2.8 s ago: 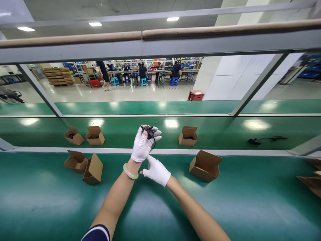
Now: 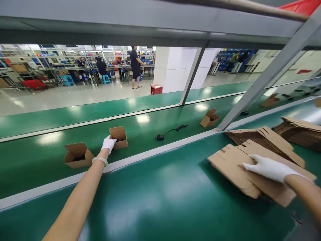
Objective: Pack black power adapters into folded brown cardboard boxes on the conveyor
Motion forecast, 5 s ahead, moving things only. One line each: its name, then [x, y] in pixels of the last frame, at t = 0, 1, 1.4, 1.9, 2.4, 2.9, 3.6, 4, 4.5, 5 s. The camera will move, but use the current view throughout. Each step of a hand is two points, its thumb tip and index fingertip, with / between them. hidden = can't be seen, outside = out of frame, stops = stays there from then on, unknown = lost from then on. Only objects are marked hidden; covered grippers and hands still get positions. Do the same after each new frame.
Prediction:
brown cardboard box: [119, 138] [63, 162] stops
brown cardboard box: hidden [180, 207] [102, 216] outside outside outside outside hidden hidden [35, 234]
left hand: [117, 138]/[116, 136] [136, 183]/[137, 175] [123, 171]/[127, 168] [124, 180]/[128, 172] [107, 183]/[112, 166] [95, 183]/[100, 163] [91, 239]/[101, 208] outside/[85, 224] outside/[76, 228] [80, 178]/[91, 175]

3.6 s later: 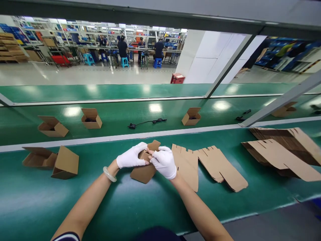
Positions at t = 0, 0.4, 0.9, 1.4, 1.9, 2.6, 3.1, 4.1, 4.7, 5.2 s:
black power adapter: [132, 126] [132, 126] [132, 126] [132, 126] [101, 130] [94, 115] [129, 126] [161, 140] [152, 129] [147, 122]
brown cardboard box: [146, 164] [139, 162] [125, 165] [139, 142] [155, 139] [156, 140] [156, 140] [167, 147] [170, 146] [146, 122]
left hand: [149, 163]/[151, 152] [147, 163]/[145, 155] [142, 164]/[142, 155] [134, 133]/[137, 134] [103, 131]/[102, 127] [89, 114]/[99, 108] [128, 123]/[130, 122] [159, 145]/[163, 137] [162, 144]/[164, 138] [140, 119]/[140, 116]
right hand: [154, 154]/[150, 149] [152, 148]/[145, 143] [142, 155]/[138, 154] unknown

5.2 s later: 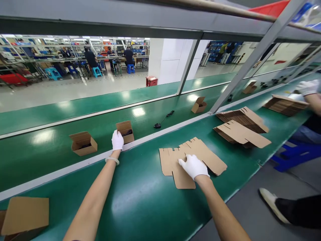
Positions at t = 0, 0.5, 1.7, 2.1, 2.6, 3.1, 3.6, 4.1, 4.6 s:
black power adapter: [127, 133] outside outside outside outside outside outside outside hidden
black power adapter: [157, 126] [157, 126] [157, 126] [157, 126] [157, 126] [157, 126] [157, 126] [79, 153] [75, 151]
brown cardboard box: [125, 133] outside stops
brown cardboard box: [176, 166] [163, 168] [137, 174] [130, 182] [135, 169] [132, 180] [124, 157] [150, 149] [154, 148]
left hand: [119, 131]/[118, 128] [150, 155]/[146, 149] [131, 148]/[138, 147] [129, 151]/[130, 141] [137, 168]/[133, 160] [137, 173]/[136, 159] [114, 144]/[117, 145] [97, 149]/[87, 143] [89, 147]/[87, 144]
right hand: [182, 158]/[186, 161] [167, 155]/[170, 154] [145, 154]/[143, 145] [133, 165]/[137, 169] [153, 145]/[148, 138] [139, 159]/[132, 154] [140, 151]/[137, 154] [148, 156]/[147, 157] [136, 162]/[133, 162]

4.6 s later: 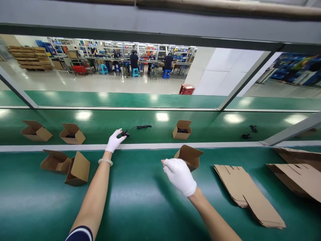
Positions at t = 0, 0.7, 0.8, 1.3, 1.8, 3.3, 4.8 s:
black power adapter: [124, 134] [143, 133] [161, 144] [198, 150] hidden [160, 128] [101, 130]
brown cardboard box: [189, 157] [189, 157] [189, 157] [188, 160] [195, 161] [159, 127] [102, 129]
brown cardboard box: hidden hidden hidden hidden hidden [234, 172] [183, 172]
left hand: [126, 134]/[124, 131] [142, 131]/[142, 127] [156, 138]/[154, 133] [180, 156]/[176, 143] [181, 157]/[186, 149] [153, 124]/[148, 121] [181, 158]/[180, 138]
right hand: [167, 163]/[162, 163] [154, 154]/[152, 147] [165, 146]/[164, 139] [194, 148]/[194, 147] [186, 161]/[181, 157] [238, 153]/[238, 158] [175, 156]/[179, 163]

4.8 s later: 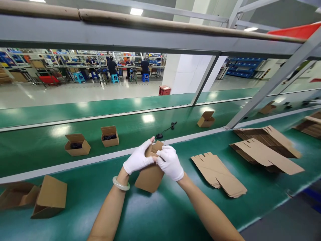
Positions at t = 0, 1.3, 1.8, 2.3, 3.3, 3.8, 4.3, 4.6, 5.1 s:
black power adapter: [159, 136] [159, 136] [159, 136] [159, 136] [121, 142] [128, 146] [168, 156] [177, 149] hidden
brown cardboard box: [151, 169] [157, 169] [144, 154] [156, 152] [171, 160] [171, 160] [171, 160] [173, 157] [176, 156]
left hand: [157, 156]/[155, 138] [162, 165]/[156, 155] [136, 139]/[137, 140] [132, 142]/[127, 138] [113, 136]/[121, 133] [125, 140]/[129, 138] [160, 153]/[159, 143] [167, 155]/[165, 144] [165, 157]/[168, 147]
right hand: [152, 155]/[158, 161] [162, 153]/[153, 151] [160, 149]/[154, 151] [159, 156]/[156, 154] [126, 183]/[122, 175] [139, 173]/[137, 166] [169, 149]/[170, 149] [175, 147]/[174, 147] [172, 158]/[170, 159]

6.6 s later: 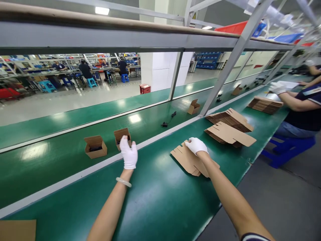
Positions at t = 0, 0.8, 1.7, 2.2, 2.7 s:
brown cardboard box: [191, 158] [166, 174] [135, 178] [141, 173] [142, 176]
left hand: [133, 141]/[127, 135] [155, 154]/[153, 154] [132, 150]/[135, 149] [144, 165]/[140, 161] [145, 171]/[143, 158]
right hand: [188, 142]/[188, 142] [173, 153]/[170, 152] [137, 167]/[141, 164] [155, 151]/[152, 144] [148, 161]/[141, 153]

